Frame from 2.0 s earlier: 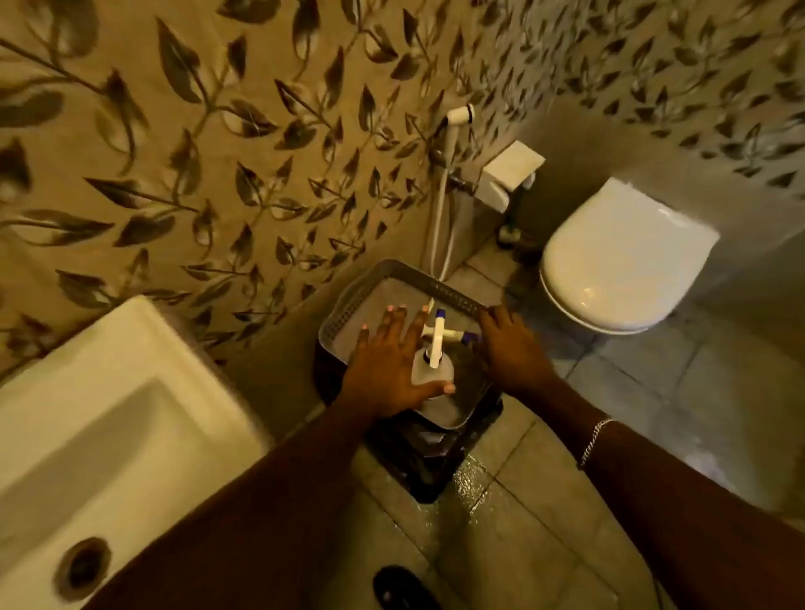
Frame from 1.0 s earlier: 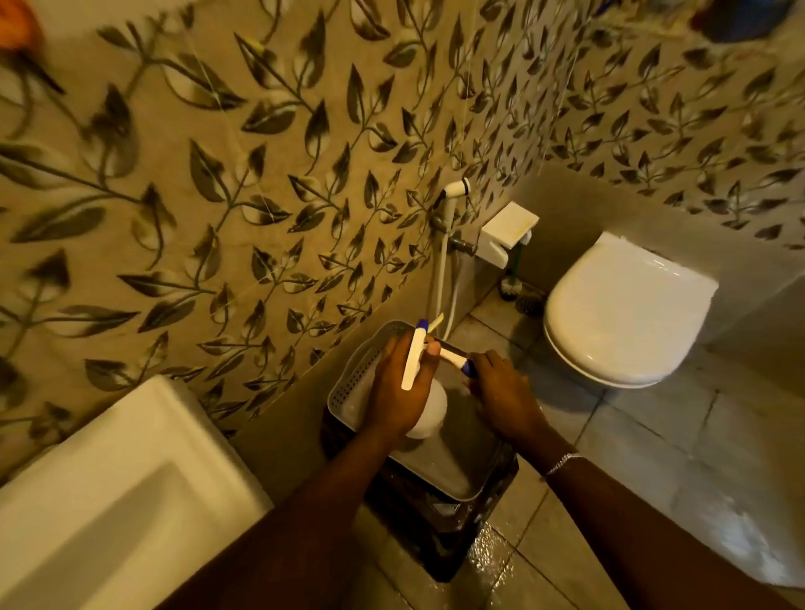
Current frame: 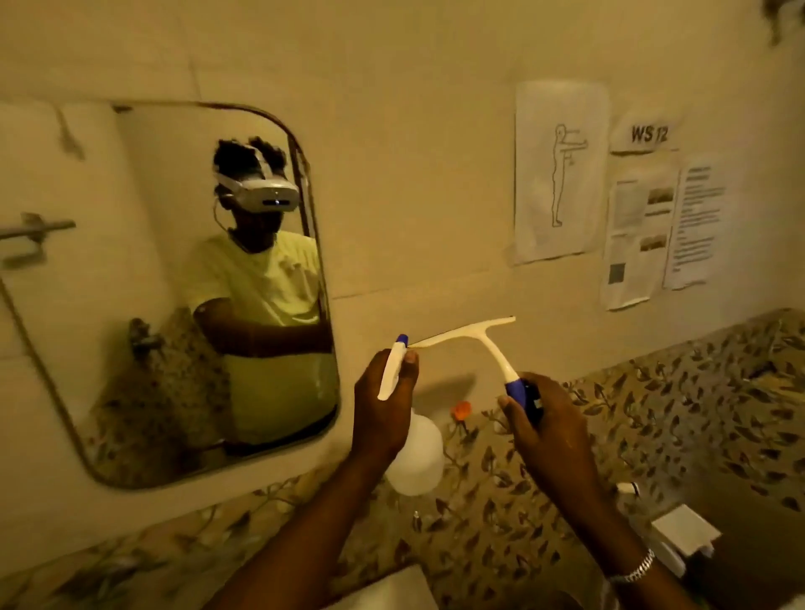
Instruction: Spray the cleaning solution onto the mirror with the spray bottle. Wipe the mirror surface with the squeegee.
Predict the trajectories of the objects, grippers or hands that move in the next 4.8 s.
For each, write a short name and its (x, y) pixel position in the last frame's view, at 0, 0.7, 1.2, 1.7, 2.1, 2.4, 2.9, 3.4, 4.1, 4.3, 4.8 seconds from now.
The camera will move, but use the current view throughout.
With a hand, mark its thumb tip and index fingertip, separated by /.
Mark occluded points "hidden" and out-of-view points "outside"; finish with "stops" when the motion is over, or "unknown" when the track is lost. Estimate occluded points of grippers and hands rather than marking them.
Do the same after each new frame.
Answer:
white spray bottle with blue nozzle: (413, 441) (46, 416) (169, 420) (116, 524) (221, 522) (203, 568) outside (189, 578) (150, 572) (145, 584) outside
white squeegee with blue grip: (504, 366) (277, 284) (328, 277) (309, 329) (351, 342) (350, 368) (363, 391) (282, 278) (246, 197) (259, 368) (308, 487)
left hand: (412, 357)/(418, 356) outside/(24, 271) (180, 276)/(184, 281) (112, 373)/(114, 406) (252, 388)/(252, 408) (191, 440)/(198, 461) (271, 484)/(269, 495) (216, 440)/(225, 462) (164, 447)/(173, 446) (158, 458)/(170, 462) (131, 482)/(151, 487)
right hand: (503, 398)/(512, 380) (294, 307)/(274, 320) (342, 304)/(318, 310) (326, 349)/(305, 356) (364, 360)/(344, 360) (363, 386)/(344, 387) (380, 406)/(362, 405) (292, 295)/(273, 305) (241, 217)/(236, 228) (262, 393)/(253, 408) (311, 502)/(295, 521)

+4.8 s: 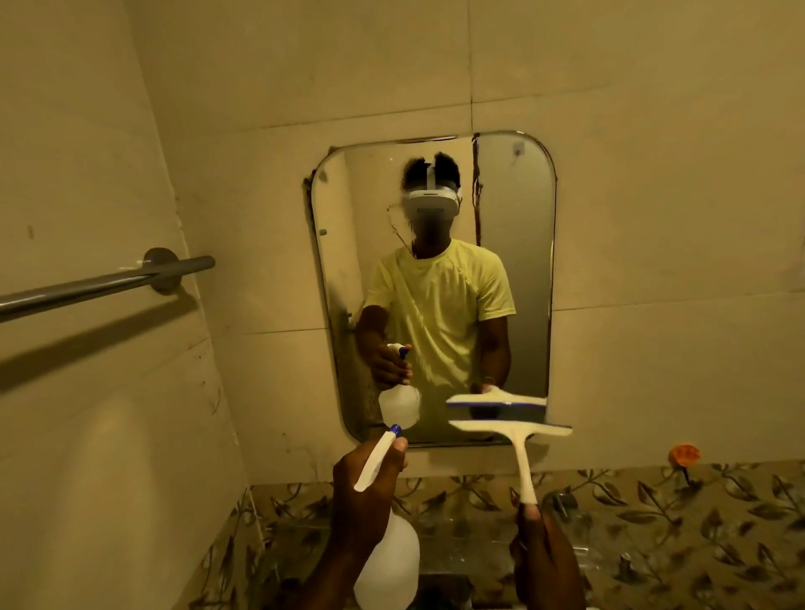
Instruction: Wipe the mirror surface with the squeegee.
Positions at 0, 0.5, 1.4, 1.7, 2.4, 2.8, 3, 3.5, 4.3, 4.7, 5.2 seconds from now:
white spray bottle with blue nozzle: (389, 546) (357, 512) (333, 517) (318, 485) (281, 475) (299, 469) (313, 452) (350, 427) (339, 448) (405, 403) (438, 450)
white squeegee with blue grip: (527, 489) (477, 187) (470, 385) (461, 202) (399, 512) (422, 357) (370, 230) (505, 232) (566, 459) (563, 475) (567, 511)
left hand: (396, 441)/(404, 449) (366, 414)/(374, 413) (340, 412)/(350, 419) (324, 375)/(333, 382) (281, 374)/(292, 376) (299, 363)/(312, 367) (312, 346)/(325, 350) (355, 327)/(360, 332) (343, 337)/(350, 339) (390, 292)/(387, 301) (431, 336)/(430, 344)
right hand: (522, 504)/(503, 517) (470, 203)/(444, 215) (469, 409)/(443, 421) (455, 217)/(436, 222) (397, 531)/(390, 533) (430, 372)/(426, 389) (383, 239)/(394, 260) (517, 242)/(510, 261) (573, 478)/(545, 500) (566, 494)/(537, 517) (568, 528)/(541, 549)

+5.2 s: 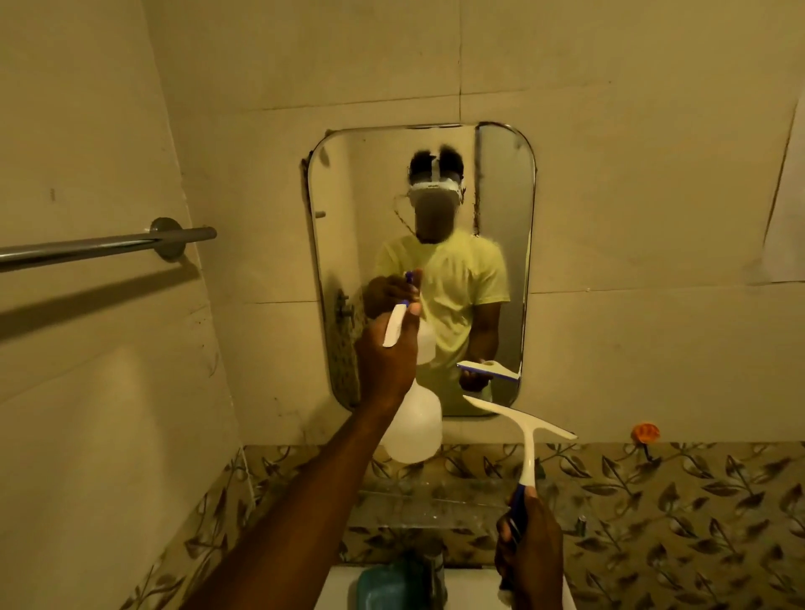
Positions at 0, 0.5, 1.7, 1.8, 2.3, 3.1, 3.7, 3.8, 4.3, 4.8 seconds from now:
white spray bottle with blue nozzle: (413, 410) (406, 456) (348, 495) (342, 484) (344, 463) (352, 457) (326, 446) (320, 444) (314, 446) (301, 459)
white squeegee with blue grip: (528, 472) (519, 481) (521, 363) (523, 299) (491, 159) (492, 486) (471, 173) (441, 157) (415, 386) (441, 378)
left hand: (411, 308)/(411, 316) (441, 356)/(438, 376) (341, 398)/(347, 408) (337, 389)/(343, 398) (336, 371)/(342, 375) (344, 363)/(351, 366) (317, 358)/(326, 363) (314, 354)/(322, 361) (307, 358)/(316, 367) (296, 367)/(307, 375)
right hand: (528, 486)/(502, 504) (520, 498)/(495, 520) (514, 386)/(496, 391) (519, 320)/(500, 321) (493, 175)/(478, 187) (488, 501)/(481, 504) (467, 194)/(452, 202) (437, 175)/(429, 181) (410, 408)/(401, 416) (432, 403)/(417, 415)

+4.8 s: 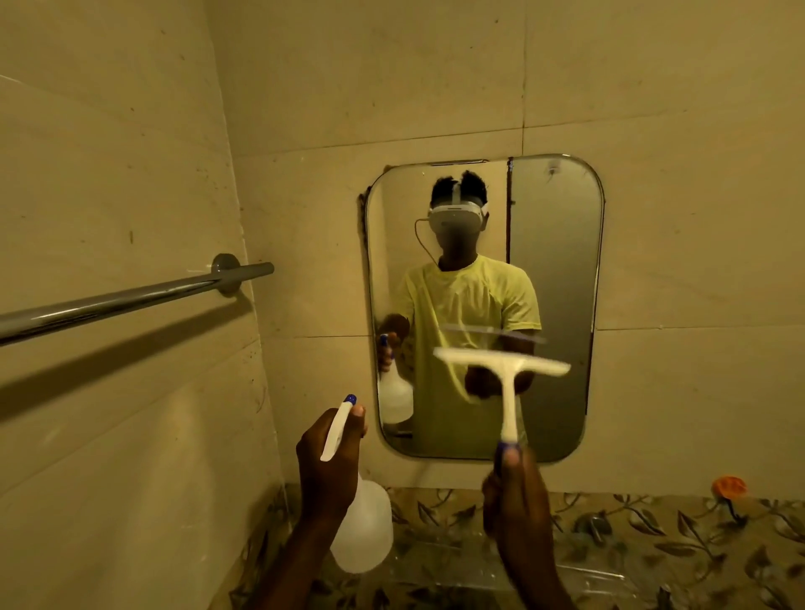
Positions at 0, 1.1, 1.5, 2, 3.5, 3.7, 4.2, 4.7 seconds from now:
white spray bottle with blue nozzle: (361, 512) (336, 466) (361, 455) (382, 440) (361, 452) (350, 451) (385, 466) (332, 469)
white squeegee with blue grip: (509, 425) (453, 549) (443, 282) (452, 192) (464, 255) (413, 306) (591, 373) (431, 393)
left hand: (355, 409)/(363, 418) (337, 372)/(344, 381) (357, 359)/(365, 365) (378, 345)/(383, 352) (356, 356)/(363, 361) (344, 356)/(350, 365) (379, 370)/(386, 379) (330, 370)/(335, 376)
right hand: (503, 454)/(483, 465) (444, 559)/(456, 553) (461, 296)/(456, 297) (470, 197)/(474, 214) (457, 278)/(441, 284) (413, 323)/(405, 334) (596, 389)/(581, 414) (429, 407)/(402, 415)

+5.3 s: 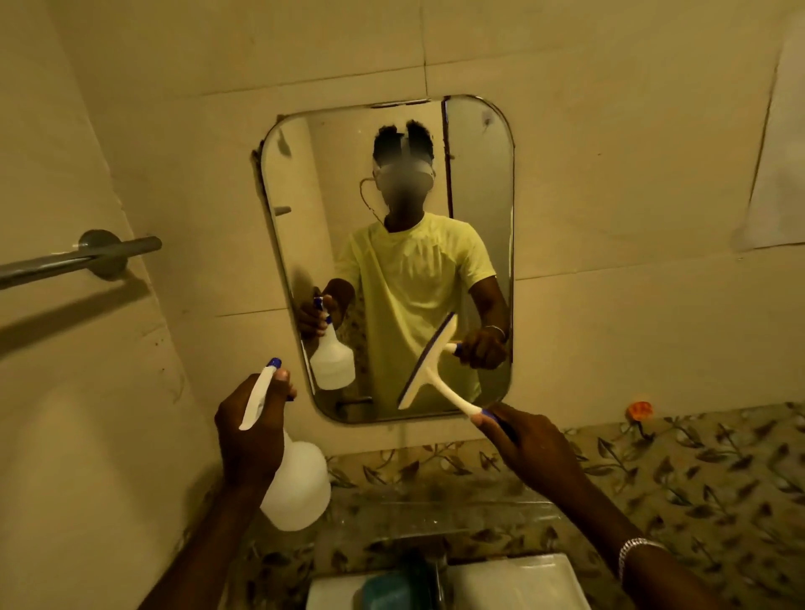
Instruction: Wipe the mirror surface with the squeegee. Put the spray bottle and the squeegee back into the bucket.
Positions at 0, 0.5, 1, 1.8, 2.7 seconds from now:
white spray bottle with blue nozzle: (294, 472) (284, 483) (228, 493) (429, 502) outside
white squeegee with blue grip: (460, 402) (466, 463) (323, 490) (534, 448) outside
left hand: (277, 373)/(292, 378) (278, 386)/(285, 387) (220, 390)/(233, 394) (428, 402)/(432, 413) outside
right hand: (479, 414)/(483, 424) (463, 475)/(430, 489) (321, 501)/(308, 507) (543, 468)/(519, 489) outside

